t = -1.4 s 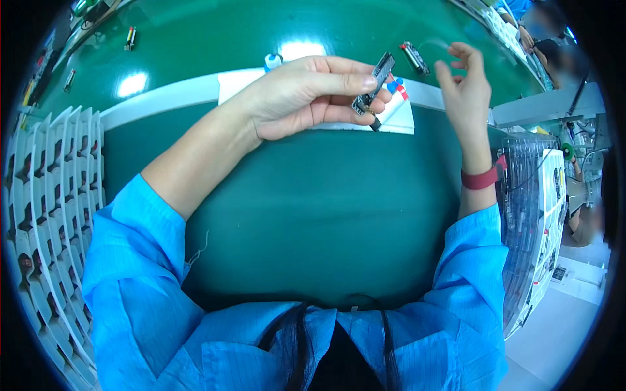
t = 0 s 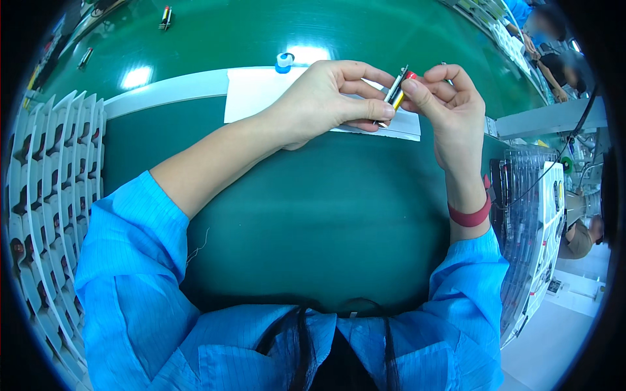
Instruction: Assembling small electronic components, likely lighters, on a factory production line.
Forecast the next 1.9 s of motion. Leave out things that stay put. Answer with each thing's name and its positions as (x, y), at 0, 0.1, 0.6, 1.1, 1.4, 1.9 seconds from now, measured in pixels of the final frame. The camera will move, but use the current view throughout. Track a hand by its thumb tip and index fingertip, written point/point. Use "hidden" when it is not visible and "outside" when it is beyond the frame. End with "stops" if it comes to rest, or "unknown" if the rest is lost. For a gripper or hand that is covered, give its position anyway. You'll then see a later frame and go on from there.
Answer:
small battery and circuit board assembly with red end: (395, 95) (395, 95) (396, 96) (435, 61) (430, 52) (430, 52)
small battery and circuit board assembly with red end: (165, 18) (165, 18) (165, 18) (165, 18) (196, 5) (303, 3)
left hand: (393, 110)/(392, 87) (393, 110)/(392, 86) (400, 124)/(404, 114) outside outside/(189, 6) (307, 8)/outside
right hand: (410, 81)/(423, 76) (409, 82)/(424, 78) (415, 78)/(420, 64) (453, 52)/(457, 52) (449, 84)/(453, 76) (557, 221)/(561, 215)

